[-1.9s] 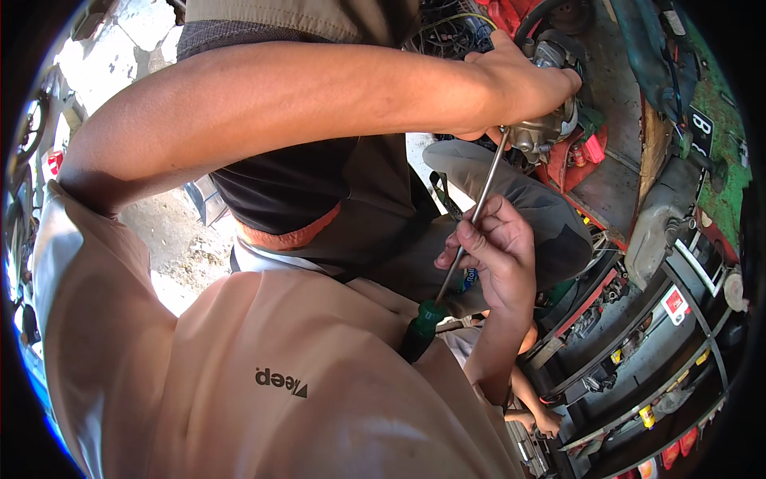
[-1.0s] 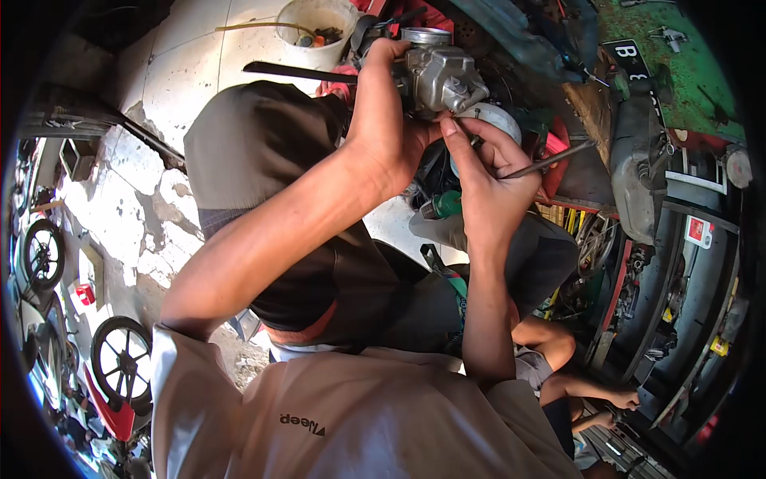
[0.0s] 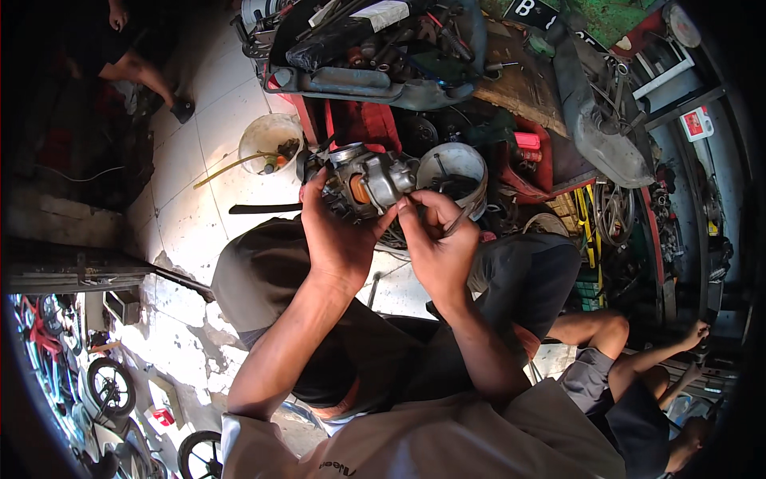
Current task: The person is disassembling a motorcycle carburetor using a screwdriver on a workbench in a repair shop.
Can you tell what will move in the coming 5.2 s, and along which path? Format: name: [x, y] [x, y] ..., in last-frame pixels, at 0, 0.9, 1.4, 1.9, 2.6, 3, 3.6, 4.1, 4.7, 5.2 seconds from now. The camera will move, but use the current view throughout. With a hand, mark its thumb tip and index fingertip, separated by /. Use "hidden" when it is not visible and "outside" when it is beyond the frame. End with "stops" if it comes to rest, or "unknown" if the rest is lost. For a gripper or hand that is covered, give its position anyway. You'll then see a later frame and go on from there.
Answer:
carburetor body with orange float: [353, 177] [433, 167] [445, 170] [452, 166] [441, 161] [423, 126] [331, 35] [347, 46] [358, 42] [358, 42]
metal carburetor float bowl: [385, 180] [564, 146] [544, 173] [518, 175] [519, 164] [527, 157] [527, 165] [492, 156] [489, 173] [485, 165]
green-handled screwdriver: [452, 228] [571, 225] [566, 216] [554, 215] [556, 214] [562, 207] [557, 212] [531, 205] [539, 215] [534, 214]
left hand: [320, 170]/[362, 159] [393, 143]/[450, 148] [406, 139]/[457, 147] [406, 131]/[468, 147] [404, 134]/[458, 150] [386, 97]/[434, 113] [303, 15]/[344, 32] [340, 24]/[347, 39] [340, 52]/[319, 53] [496, 210]/[517, 130]
right hand: [404, 204]/[409, 202] [579, 170]/[581, 202] [557, 192]/[558, 207] [539, 196]/[542, 207] [541, 188]/[542, 194] [551, 180]/[551, 188] [546, 184]/[541, 180] [515, 176]/[517, 185] [520, 189]/[527, 198] [513, 189]/[511, 193]

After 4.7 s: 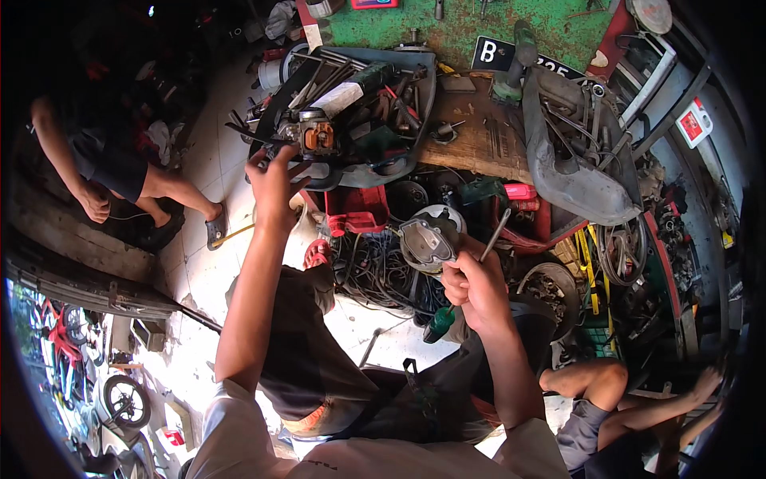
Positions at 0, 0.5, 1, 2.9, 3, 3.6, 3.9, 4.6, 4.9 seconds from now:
metal carburetor float bowl: [427, 241] [409, 233] [400, 241] [452, 204] [471, 175] [499, 131] stops
green-handled screwdriver: [469, 278] [451, 280] [464, 282] [499, 230] [512, 220] [528, 220] [523, 215] [518, 210] [515, 204]
left hand: [295, 148]/[288, 145] [410, 279]/[420, 203] [410, 290]/[413, 206] [457, 199]/[453, 195] [483, 158]/[474, 162] [503, 109]/[486, 96] [491, 106]/[489, 98] [481, 108]/[482, 101] [478, 107]/[482, 104]
right hand: [448, 255]/[455, 263] [430, 257]/[429, 262] [427, 256]/[436, 246] [494, 181]/[487, 180] [507, 177]/[499, 178] [523, 184]/[513, 183] [514, 184]/[506, 185] [509, 182]/[501, 187] [505, 185]/[497, 185]

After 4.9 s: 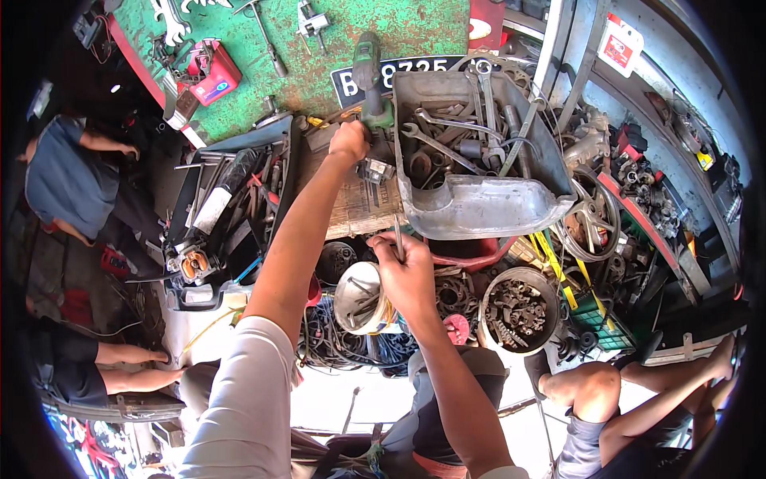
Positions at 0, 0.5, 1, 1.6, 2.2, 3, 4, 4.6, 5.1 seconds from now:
metal carburetor float bowl: [377, 171] [377, 171] [373, 173] [394, 165] [384, 172] stops
green-handled screwdriver: [400, 259] [397, 258] [398, 261] [415, 275] [398, 276] [393, 264] [403, 301] [337, 316] [354, 332]
left hand: [362, 146]/[366, 140] [363, 147]/[367, 141] [366, 170]/[373, 167] [395, 158]/[403, 151] [388, 162]/[383, 152] [367, 155]/[362, 143] [173, 258]/[167, 256] [228, 258]/[193, 229] [223, 253]/[183, 236]
right hand: [379, 243]/[372, 245] [375, 243]/[370, 246] [374, 242]/[369, 245] [388, 238]/[385, 240] [364, 238]/[358, 239] [366, 237]/[366, 243] [371, 257]/[368, 267] [303, 308]/[307, 316] [315, 323]/[320, 327]

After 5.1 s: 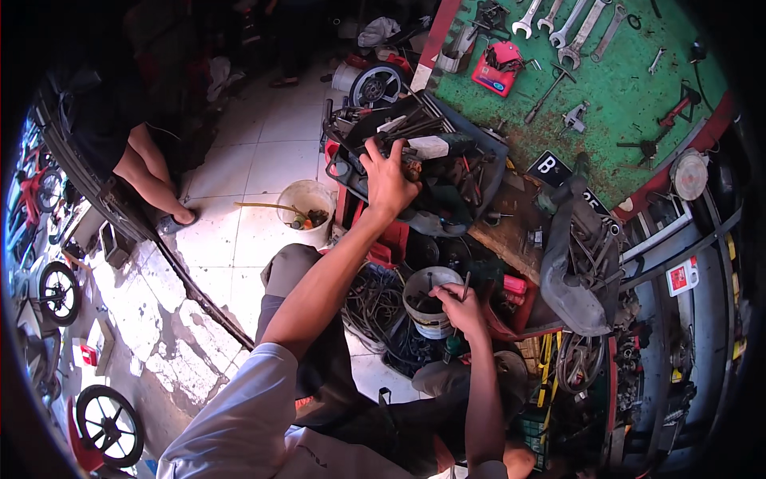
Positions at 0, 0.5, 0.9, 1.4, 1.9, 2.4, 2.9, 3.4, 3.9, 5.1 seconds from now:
carburetor body with orange float: [396, 159] [362, 125] [444, 210] [460, 259] [462, 269] stops
green-handled screwdriver: [460, 314] [475, 318] [482, 310] [474, 308] [482, 312] [473, 316] [478, 315] [474, 315] [460, 322] [475, 312]
left hand: [414, 182]/[401, 139] [337, 112]/[353, 104] [431, 192]/[434, 170] [467, 274]/[468, 238] [441, 280]/[467, 237] [448, 272]/[466, 238] [448, 281]/[468, 241] [451, 269]/[462, 240] [457, 248]/[457, 233] [452, 260]/[462, 237]
right hand: [436, 287]/[431, 293] [450, 296]/[441, 297] [468, 278]/[469, 264] [451, 292]/[460, 258] [467, 291]/[455, 283] [471, 291]/[458, 300] [471, 293]/[456, 300] [474, 288]/[456, 301] [477, 276]/[445, 295] [473, 281]/[453, 293]

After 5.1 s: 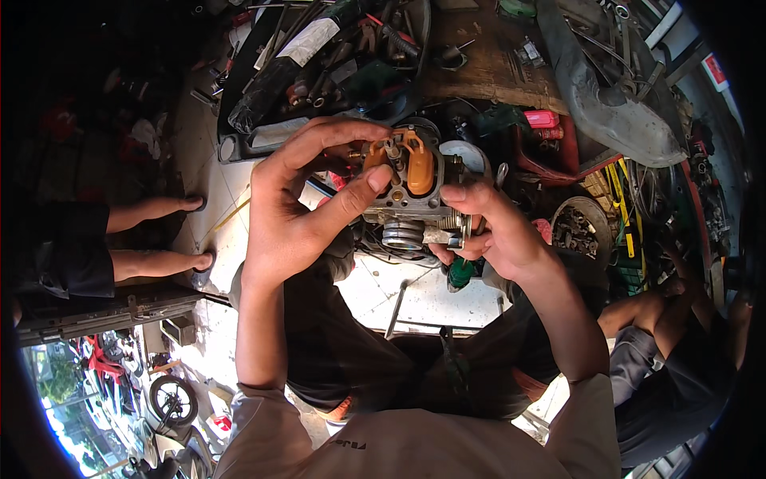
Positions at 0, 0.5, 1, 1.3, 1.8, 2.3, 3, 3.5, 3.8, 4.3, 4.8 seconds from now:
carburetor body with orange float: [407, 186] [412, 189] [415, 188] [414, 187] [414, 189] [425, 172] stops
left hand: [386, 181]/[382, 135] [379, 183]/[379, 132] [387, 187]/[381, 137] [387, 180]/[381, 134] [391, 192]/[379, 135] [397, 192]/[375, 152] [395, 204]/[373, 152] [398, 205]/[375, 151] [398, 198]/[377, 150] [391, 179]/[372, 153] [390, 180]/[374, 155]
right hand: [448, 187]/[432, 216] [462, 181]/[437, 223] [464, 181]/[415, 192] [463, 177]/[415, 188] [437, 211]/[423, 199] [416, 219]/[445, 160] [415, 225]/[445, 154] [416, 225]/[446, 156] [414, 223]/[444, 158] [413, 227]/[445, 166] [416, 231]/[446, 163]

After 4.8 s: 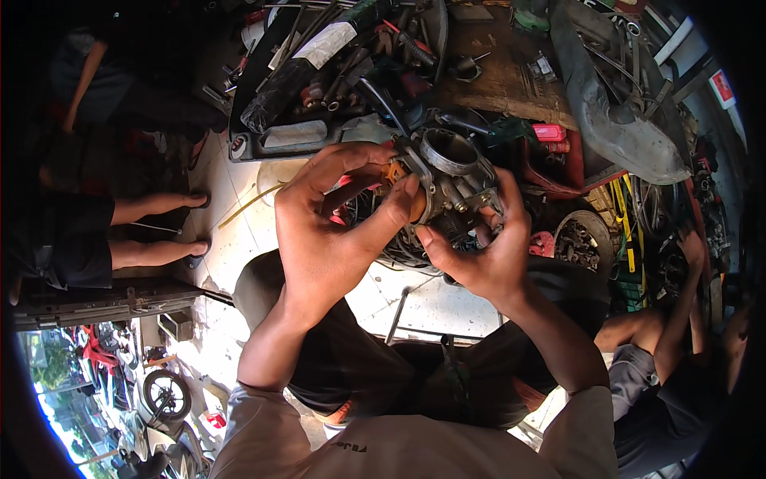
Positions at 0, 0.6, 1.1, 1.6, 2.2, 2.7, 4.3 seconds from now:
carburetor body with orange float: [439, 182] [435, 186] [473, 164] [471, 174] [402, 175] [400, 164] [395, 158]
green-handled screwdriver: [483, 232] [476, 241] [477, 249] [483, 251] [482, 263] [492, 255] [489, 249]
left hand: [405, 187]/[389, 162] [420, 216]/[401, 151] [376, 256]/[381, 227] [423, 188]/[450, 176] [366, 147]/[414, 145] [368, 143]/[388, 129] [338, 132]/[417, 129]
right hand: [426, 239]/[459, 173] [456, 216]/[450, 185] [525, 173]/[479, 186] [521, 180]/[475, 181] [454, 198]/[452, 177] [432, 236]/[462, 170] [437, 227]/[475, 179]

